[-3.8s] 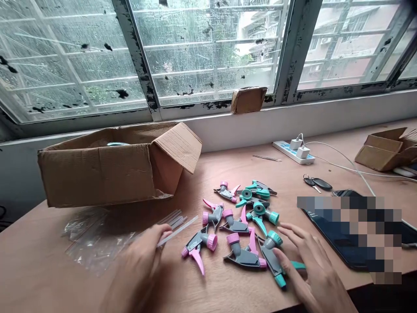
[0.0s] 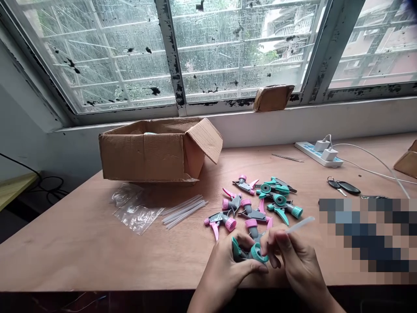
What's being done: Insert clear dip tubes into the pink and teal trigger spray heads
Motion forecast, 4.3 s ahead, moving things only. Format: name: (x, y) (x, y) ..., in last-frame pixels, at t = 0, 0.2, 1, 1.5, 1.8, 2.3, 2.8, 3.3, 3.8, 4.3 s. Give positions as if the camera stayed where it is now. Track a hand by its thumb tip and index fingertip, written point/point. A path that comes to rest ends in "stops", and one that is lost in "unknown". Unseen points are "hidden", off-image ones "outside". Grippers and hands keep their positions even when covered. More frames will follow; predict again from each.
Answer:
teal trigger spray head: (250, 252) (249, 252) (249, 250) (250, 256) (252, 259) (254, 268) (178, 247) (126, 230) (112, 249) (112, 249)
clear dip tube: (291, 230) (295, 231) (284, 232) (280, 248) (282, 250) (289, 253) (166, 193) (121, 204) (122, 215) (122, 215)
left hand: (269, 272)/(255, 253) (272, 274)/(256, 252) (269, 264)/(255, 246) (268, 265)/(256, 249) (268, 264)/(255, 246) (272, 269)/(255, 245) (183, 227)/(172, 214) (117, 217)/(102, 216) (187, 221)/(189, 222) (189, 220)/(192, 225)
right hand: (275, 234)/(269, 252) (280, 236)/(273, 254) (279, 236)/(272, 229) (275, 205)/(288, 239) (278, 203)/(285, 233) (276, 214)/(281, 240) (265, 236)/(267, 203) (253, 232)/(248, 208) (253, 232)/(248, 210) (254, 234)/(250, 211)

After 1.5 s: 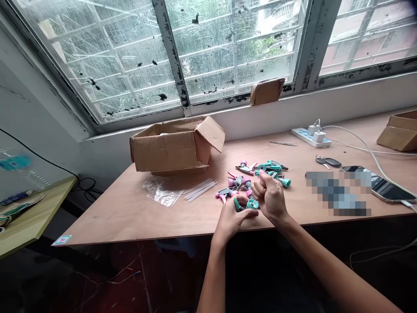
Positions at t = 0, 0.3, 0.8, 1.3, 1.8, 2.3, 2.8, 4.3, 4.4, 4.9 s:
teal trigger spray head: (246, 204) (247, 205) (248, 207) (201, 196) (162, 200) (159, 207) stops
pink trigger spray head: (224, 194) (224, 194) (224, 194) (224, 194) (224, 194) (224, 194) (224, 194) (229, 209) stops
clear dip tube: (258, 187) (259, 188) (261, 187) (190, 166) (156, 183) (161, 187) stops
clear dip tube: hidden hidden hidden hidden hidden hidden (178, 198) (259, 191) (259, 191) (255, 198)
left hand: (260, 211)/(252, 205) (259, 210)/(252, 204) (261, 211)/(251, 202) (201, 191)/(192, 186) (153, 194)/(143, 194) (202, 194)/(204, 195) (204, 192)/(206, 197) (231, 197)/(227, 206) stops
right hand: (259, 169)/(269, 190) (261, 168)/(268, 188) (259, 174)/(265, 192) (255, 192)/(257, 172) (250, 195)/(246, 181) (250, 195)/(246, 182) (251, 195)/(248, 182) (247, 196)/(245, 199) (246, 198)/(245, 201) (245, 204)/(242, 207)

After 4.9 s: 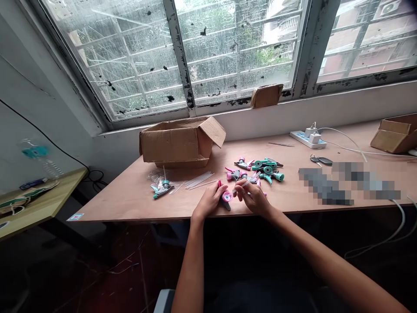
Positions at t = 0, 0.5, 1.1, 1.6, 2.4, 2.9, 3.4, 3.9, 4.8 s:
clear dip tube: (246, 183) (247, 183) (239, 184) (238, 182) (240, 187) (240, 187) (238, 187) stops
left hand: (227, 184)/(223, 193) (227, 184)/(223, 193) (226, 183)/(225, 192) (228, 184)/(229, 193) stops
right hand: (237, 188)/(235, 192) (237, 189)/(234, 193) (230, 190)/(229, 195) (247, 162)/(249, 183) (250, 171)/(248, 190) (251, 172)/(248, 191) (250, 172)/(245, 192) (250, 173)/(245, 193) (245, 176)/(243, 196)

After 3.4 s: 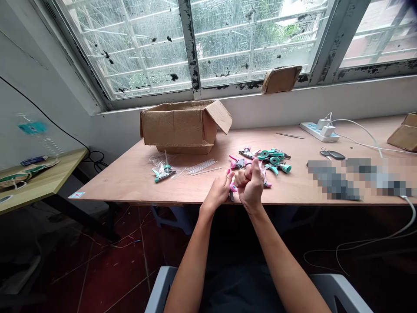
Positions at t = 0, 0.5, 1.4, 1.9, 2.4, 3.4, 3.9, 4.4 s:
pink trigger spray head: (232, 189) (233, 189) (231, 190) (243, 184) (178, 175) (204, 181) (156, 169) (140, 174)
pink trigger spray head: (267, 184) (267, 184) (267, 184) (267, 184) (267, 184) (267, 184) (267, 184) (254, 174)
clear dip tube: (246, 174) (246, 176) (245, 177) (280, 171) (202, 156) (230, 182) (171, 154) (154, 169)
left hand: (234, 172)/(233, 182) (236, 172)/(235, 181) (235, 173)/(234, 181) (230, 168)/(232, 166) (182, 172)/(186, 174) (203, 181)/(206, 178) (165, 166)/(166, 168) (182, 167)/(181, 169)
right hand: (260, 158)/(251, 181) (260, 161)/(251, 181) (253, 164)/(248, 184) (289, 153)/(278, 178) (268, 162)/(269, 147) (231, 180)/(229, 181) (248, 186)/(251, 176) (249, 181)/(246, 176)

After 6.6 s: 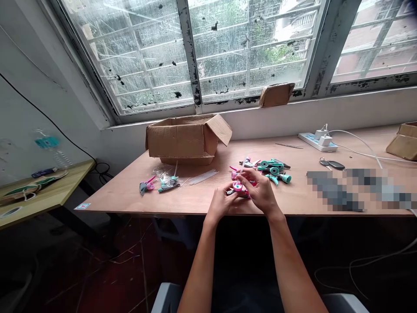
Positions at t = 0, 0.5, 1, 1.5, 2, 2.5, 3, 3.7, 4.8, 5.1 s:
pink trigger spray head: (238, 190) (239, 190) (239, 190) (238, 190) (237, 188) (235, 190) (235, 188) (237, 192) (234, 192) (202, 187)
clear dip tube: (244, 170) (245, 164) (244, 164) (244, 166) (244, 168) (241, 168) (243, 169) (245, 178) (241, 179) (205, 163)
left hand: (243, 191)/(245, 185) (243, 191)/(246, 185) (244, 190)/(246, 187) (245, 192)/(245, 186) (243, 191)/(244, 183) (241, 190)/(244, 185) (243, 191)/(244, 183) (244, 194)/(246, 185) (242, 194)/(242, 184) (210, 187)/(206, 180)
right hand: (238, 176)/(237, 173) (239, 176)/(238, 172) (238, 177)/(238, 173) (238, 177)/(239, 179) (238, 177)/(239, 181) (233, 179)/(235, 184) (239, 177)/(240, 172) (252, 166)/(256, 187) (243, 173)/(242, 185) (249, 172)/(250, 162)

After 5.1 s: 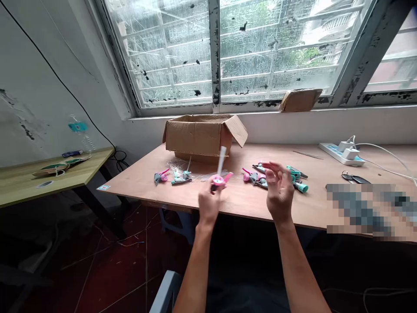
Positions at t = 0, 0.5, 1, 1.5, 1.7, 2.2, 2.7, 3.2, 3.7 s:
pink trigger spray head: (219, 183) (176, 175) (184, 170) stops
pink trigger spray head: hidden (267, 182) (266, 183) (242, 174) (214, 175) (199, 172) (223, 176) (248, 199) (251, 202)
clear dip tube: hidden hidden hidden hidden hidden (209, 180) (256, 168) (265, 181) (267, 186)
left hand: (225, 184)/(221, 178) (179, 173)/(175, 173) (179, 171)/(174, 169) (214, 175)/(217, 176) (217, 175)/(219, 173) (202, 171)/(204, 171) (228, 180)/(225, 176) (254, 204)/(255, 199) (252, 207)/(255, 206)
right hand: (268, 174)/(269, 164) (262, 178)/(263, 172) (266, 186)/(263, 180) (242, 179)/(237, 174) (222, 182)/(215, 170) (215, 183)/(212, 184) (251, 178)/(247, 178) (281, 162)/(275, 187) (284, 173)/(271, 194)

